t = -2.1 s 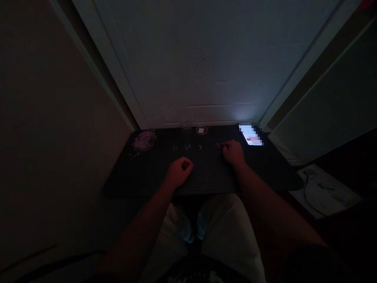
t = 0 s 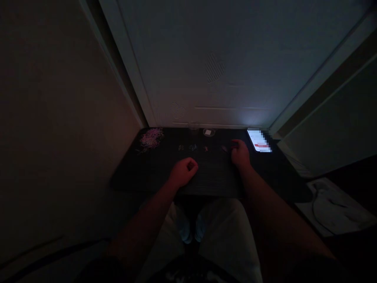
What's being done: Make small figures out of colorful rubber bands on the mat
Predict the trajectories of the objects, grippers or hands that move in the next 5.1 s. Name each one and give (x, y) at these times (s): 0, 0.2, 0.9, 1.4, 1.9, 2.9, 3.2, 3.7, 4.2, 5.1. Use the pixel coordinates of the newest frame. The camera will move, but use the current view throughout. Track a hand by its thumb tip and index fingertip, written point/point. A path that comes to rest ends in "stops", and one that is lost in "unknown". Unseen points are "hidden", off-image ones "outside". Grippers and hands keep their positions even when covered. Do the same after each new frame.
small purple rubber band: (233, 144) (239, 144) (227, 148) (226, 151) (223, 149) (222, 149) (222, 148) (225, 151) stops
left hand: (197, 167)/(196, 167) (197, 167)/(196, 167) (198, 166)/(197, 167) (198, 166)/(197, 167) (197, 167)/(197, 167) (197, 167)/(197, 167) (197, 167)/(196, 167) (186, 172)/(187, 171) (138, 156)/(134, 150) (135, 150)/(136, 150)
right hand: (235, 150)/(232, 141) (241, 150)/(238, 141) (229, 147)/(229, 148) (225, 155)/(225, 156) (223, 150)/(224, 152) (221, 149)/(227, 150) (223, 148)/(224, 150) (226, 153)/(227, 160) (214, 167)/(218, 173) (214, 167)/(218, 173)

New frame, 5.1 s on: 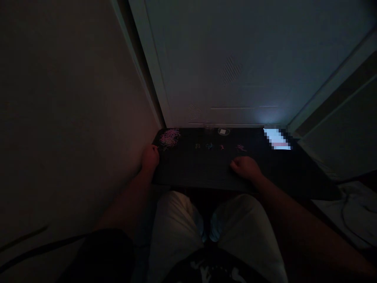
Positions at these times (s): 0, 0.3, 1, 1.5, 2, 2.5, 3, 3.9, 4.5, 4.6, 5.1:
small blue rubber band: hidden (158, 147) (168, 142) (210, 153) (215, 157) (216, 158) (216, 160) stops
left hand: (156, 148)/(157, 148) (157, 148)/(158, 146) (169, 144)/(168, 141) (211, 156)/(208, 153) (215, 159)/(212, 157) (212, 159)/(214, 156) (215, 162)/(215, 162) (214, 160)/(214, 161) (215, 161)/(213, 161) stops
right hand: (231, 163)/(235, 169) (231, 163)/(234, 169) (228, 163)/(231, 169) (217, 164)/(217, 161) (218, 161)/(216, 157) (219, 160)/(218, 159) stops

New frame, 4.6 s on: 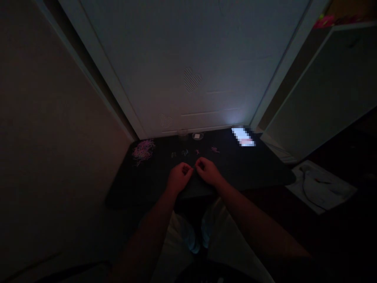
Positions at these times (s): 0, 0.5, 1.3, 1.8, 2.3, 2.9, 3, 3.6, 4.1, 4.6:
small blue rubber band: (194, 167) (194, 168) (195, 169) (195, 170) (196, 168) (195, 169) (195, 169) (195, 168) (195, 168) (186, 158)
left hand: (193, 170)/(191, 170) (192, 172)/(192, 171) (193, 172)/(193, 172) (194, 171)/(192, 170) (194, 171)/(194, 171) (194, 171)/(193, 172) (194, 171)/(193, 172) (193, 171)/(192, 172) (193, 170)/(192, 170) (184, 160)/(183, 162)
right hand: (197, 167)/(196, 167) (197, 166)/(196, 167) (198, 161)/(199, 166) (206, 155)/(208, 161) (198, 163)/(199, 166) (197, 168)/(197, 170) stops

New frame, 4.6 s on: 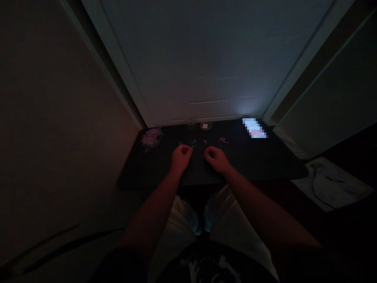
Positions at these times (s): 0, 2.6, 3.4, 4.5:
small dark rubber band: hidden hidden (145, 150) (161, 149)

